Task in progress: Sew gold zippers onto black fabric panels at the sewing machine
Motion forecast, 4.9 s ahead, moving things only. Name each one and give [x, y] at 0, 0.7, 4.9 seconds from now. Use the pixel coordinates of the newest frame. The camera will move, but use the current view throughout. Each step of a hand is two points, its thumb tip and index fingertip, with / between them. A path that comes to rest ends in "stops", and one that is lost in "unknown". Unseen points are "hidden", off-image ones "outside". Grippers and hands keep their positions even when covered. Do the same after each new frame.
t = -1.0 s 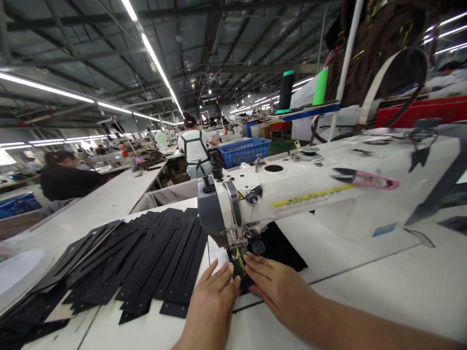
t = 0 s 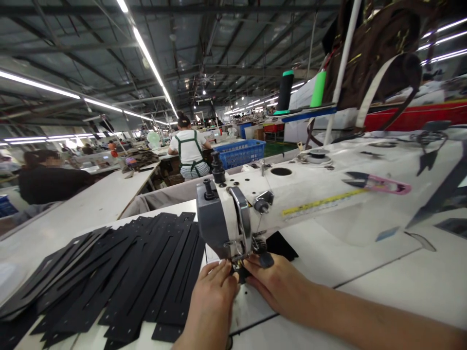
black fabric panel with gold zipper and trim: [278, 248] [279, 246] [295, 316]
left hand: [238, 278]/[240, 280] [236, 278]/[239, 279] [266, 321]/[266, 305]
right hand: [252, 275]/[242, 274] [251, 275]/[242, 270] outside/[348, 311]

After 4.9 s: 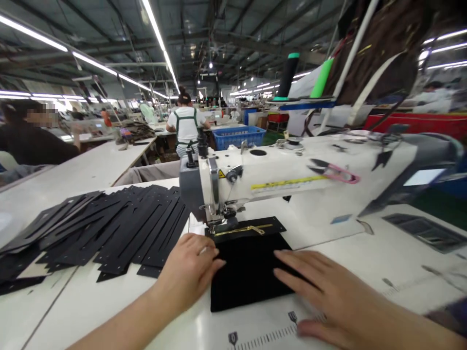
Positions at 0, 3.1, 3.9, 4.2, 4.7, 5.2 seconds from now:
black fabric panel with gold zipper and trim: [248, 264] [261, 264] [251, 277] [246, 278] [245, 274] [245, 267]
left hand: [226, 266]/[228, 256] [216, 252]/[217, 248] [208, 244]/[215, 244] [213, 245]/[217, 242] [214, 239]/[215, 242] [212, 233]/[213, 237]
right hand: [301, 294]/[287, 263] [251, 207]/[256, 208] [224, 239]/[218, 238] [226, 240]/[222, 238] [223, 235]/[217, 235] [223, 233]/[219, 235]

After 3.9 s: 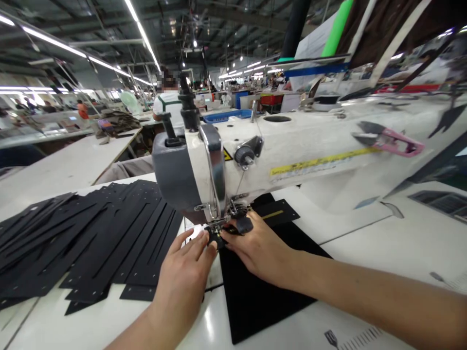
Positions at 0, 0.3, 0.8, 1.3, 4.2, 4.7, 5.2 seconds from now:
black fabric panel with gold zipper and trim: [269, 290] [262, 291] [260, 286] [259, 277] hidden hidden hidden
left hand: [210, 252]/[218, 249] [216, 253]/[220, 247] [216, 244]/[217, 246] [213, 237]/[214, 241] [149, 319]/[166, 298] unknown

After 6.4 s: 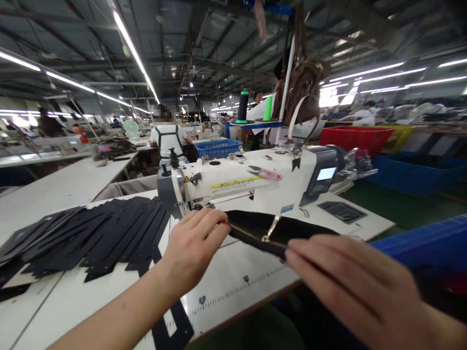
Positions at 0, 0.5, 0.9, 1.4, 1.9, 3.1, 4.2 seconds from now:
black fabric panel with gold zipper: [274, 233] [242, 276] [242, 274] [238, 272] [234, 273] [238, 273] [232, 268]
black slotted trim strip: [162, 306] [162, 306] [162, 306] [162, 306] [160, 308] [152, 306] [201, 278]
left hand: [222, 233]/[228, 233] [220, 308]/[208, 251] [224, 319]/[211, 247] [220, 315]/[211, 248] outside/[179, 299] [133, 315]/[155, 288] [188, 270]/[197, 264]
right hand: [303, 274]/[275, 263] [240, 231]/[248, 238] [244, 223]/[246, 225] [218, 275]/[210, 251] [212, 276]/[203, 256] [215, 262]/[208, 247] [207, 268]/[196, 248]

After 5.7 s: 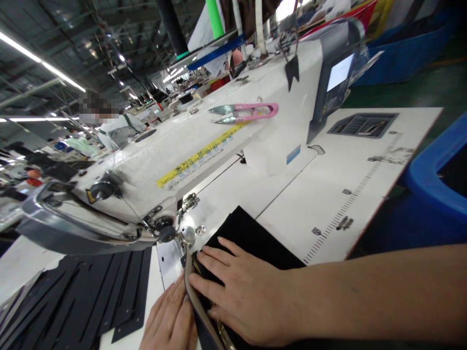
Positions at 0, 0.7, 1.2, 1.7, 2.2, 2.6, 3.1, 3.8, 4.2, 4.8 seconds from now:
black fabric panel with gold zipper: [252, 258] [241, 269] [223, 239] [223, 235] [226, 238] [226, 243] [227, 250] [228, 264] [229, 259] [218, 235]
black slotted trim strip: [201, 306] [208, 317] [195, 280] [198, 276] [200, 279] [201, 283] [204, 286] [195, 296] [197, 288] [190, 266]
left hand: [190, 319]/[198, 293] [183, 320]/[199, 290] [176, 284]/[188, 262] [181, 278]/[191, 260] [180, 279]/[191, 261] [181, 279]/[190, 260] [181, 275]/[191, 258] [177, 293]/[190, 273] [180, 297]/[194, 279] [176, 268]/[187, 260]
right hand: [208, 312]/[191, 276] [223, 307]/[186, 290] [208, 274]/[180, 259] [209, 267]/[182, 259] [205, 272]/[182, 259] [207, 272]/[183, 259] [203, 270]/[181, 259] [221, 345]/[210, 342] [226, 334]/[213, 337] [208, 297]/[205, 300]

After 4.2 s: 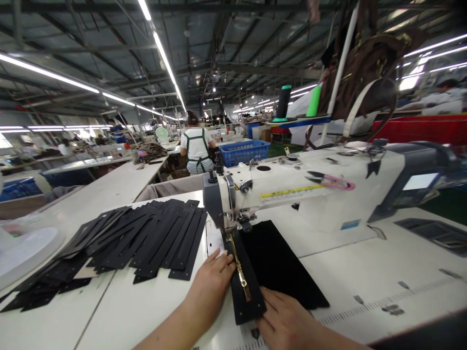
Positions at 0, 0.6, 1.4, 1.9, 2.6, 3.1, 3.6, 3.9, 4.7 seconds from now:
black fabric panel with gold zipper: [274, 266] [268, 246] [259, 242] [264, 244] [265, 246] [268, 243] [265, 241] [265, 235] [262, 227]
black slotted trim strip: [242, 272] [239, 255] [233, 247] [240, 256] [238, 256] [237, 251] [237, 249] [236, 243] [233, 238]
left hand: [226, 271]/[239, 266] [228, 251]/[235, 250] [228, 262]/[236, 249] [229, 263]/[241, 259] [226, 278]/[239, 267] [232, 278]/[241, 272] [235, 269]/[241, 266] [233, 257]/[239, 255] [227, 246]/[233, 246]
right hand: [261, 313]/[246, 312] [252, 281]/[244, 285] [240, 245]/[236, 245] [241, 243]/[240, 246] [255, 287]/[242, 285] [255, 291]/[246, 288] [253, 283]/[244, 281] [249, 271]/[242, 270] [244, 255]/[232, 250]

